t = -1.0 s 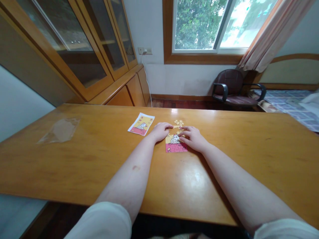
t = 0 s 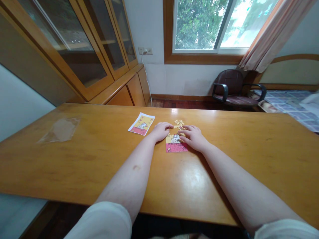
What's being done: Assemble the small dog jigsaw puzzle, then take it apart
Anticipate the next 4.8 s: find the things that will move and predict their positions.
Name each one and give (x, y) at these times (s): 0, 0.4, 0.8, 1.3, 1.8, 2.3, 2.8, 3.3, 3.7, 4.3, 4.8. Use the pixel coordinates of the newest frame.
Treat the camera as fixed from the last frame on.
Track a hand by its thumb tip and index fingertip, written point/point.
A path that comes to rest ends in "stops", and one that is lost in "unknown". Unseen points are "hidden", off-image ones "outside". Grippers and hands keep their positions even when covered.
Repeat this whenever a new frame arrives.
yellow jigsaw piece: hidden hidden hidden (199, 131) (188, 135) (187, 134) (185, 133) (189, 133) (188, 134) (188, 134) (179, 140)
right hand: (180, 138)/(178, 134) (199, 126)/(195, 126) (193, 129)/(190, 127) (200, 129)/(199, 131) (189, 137)/(188, 137) (187, 135)/(188, 136) (189, 135)/(185, 135) (190, 134)/(189, 134) (190, 135)/(190, 135) (189, 137)/(189, 136) (180, 141)/(179, 142)

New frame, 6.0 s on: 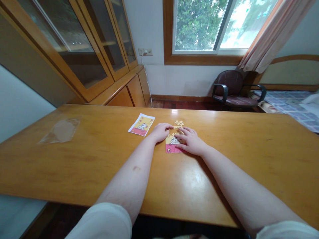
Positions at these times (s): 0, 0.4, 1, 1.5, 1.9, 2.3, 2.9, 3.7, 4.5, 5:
yellow jigsaw piece: hidden hidden hidden hidden (189, 131) (189, 131) (191, 129) (189, 135) (176, 136) (177, 136)
right hand: (176, 146)/(175, 136) (176, 146)/(175, 135) (179, 138)/(180, 129) (190, 130)/(188, 126) (196, 130)/(192, 129) (192, 130)/(190, 129) (196, 130)/(192, 128) (189, 139)/(189, 136) (177, 138)/(178, 139) (177, 138)/(178, 138)

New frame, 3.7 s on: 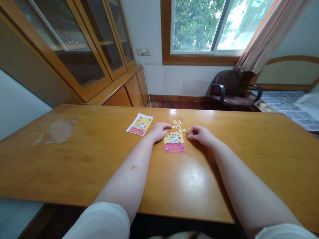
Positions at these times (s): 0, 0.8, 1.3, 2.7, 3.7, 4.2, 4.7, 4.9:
yellow jigsaw piece: (187, 135) (175, 136) (176, 135) hidden hidden hidden hidden hidden
right hand: (187, 138)/(187, 135) (175, 138)/(176, 138) (175, 138)/(176, 138) (186, 131)/(185, 131) (187, 134)/(186, 133) stops

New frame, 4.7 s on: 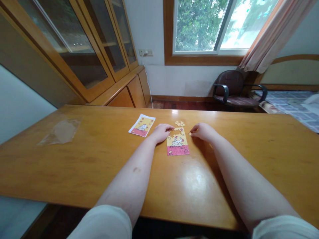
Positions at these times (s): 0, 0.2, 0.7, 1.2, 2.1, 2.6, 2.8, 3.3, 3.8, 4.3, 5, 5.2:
yellow jigsaw piece: (190, 134) (190, 133) (190, 135) (175, 138) (171, 136) (171, 136) (171, 136) hidden hidden hidden hidden hidden
right hand: (191, 135)/(191, 133) (191, 135)/(190, 133) (190, 136)/(190, 135) (177, 140)/(176, 139) (172, 141)/(171, 140) (171, 142)/(171, 140) (172, 141)/(171, 138) (183, 131)/(183, 133) (198, 134)/(199, 134) (194, 136)/(196, 135) (194, 137)/(195, 138) (194, 138)/(194, 138)

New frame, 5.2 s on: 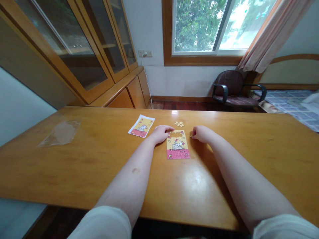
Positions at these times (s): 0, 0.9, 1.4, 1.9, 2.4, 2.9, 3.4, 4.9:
yellow jigsaw piece: (191, 135) (173, 138) (171, 138) (172, 137) (172, 137) (177, 134) (175, 139) (171, 136)
right hand: (193, 138)/(193, 138) (173, 138)/(172, 138) (171, 141)/(171, 140) (172, 142)/(171, 138) (171, 142)/(171, 137) (178, 135)/(177, 134) (177, 142)/(174, 143) (171, 144)/(171, 138)

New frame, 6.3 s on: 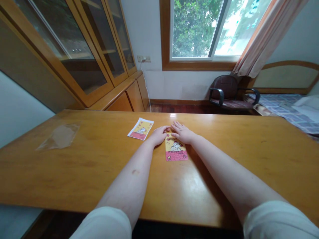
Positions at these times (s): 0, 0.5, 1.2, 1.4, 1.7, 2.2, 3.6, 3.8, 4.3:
bunch of loose yellow jigsaw pieces: (176, 127) (183, 131) (196, 139) stops
yellow jigsaw piece: hidden hidden hidden hidden (203, 141) (201, 142) (187, 150) (184, 147) (184, 147)
left hand: (166, 134)/(170, 128) (168, 137)/(172, 133) (172, 141)/(172, 138) (172, 141)/(172, 138) (170, 136)/(171, 135) (170, 137)/(171, 135) stops
right hand: (170, 134)/(171, 125) (185, 141)/(187, 132) (201, 136)/(198, 135) (204, 137)/(201, 138) (204, 141)/(203, 142) (202, 143)/(201, 144) (189, 150)/(189, 150) (186, 149)/(185, 149) (187, 151)/(185, 152)

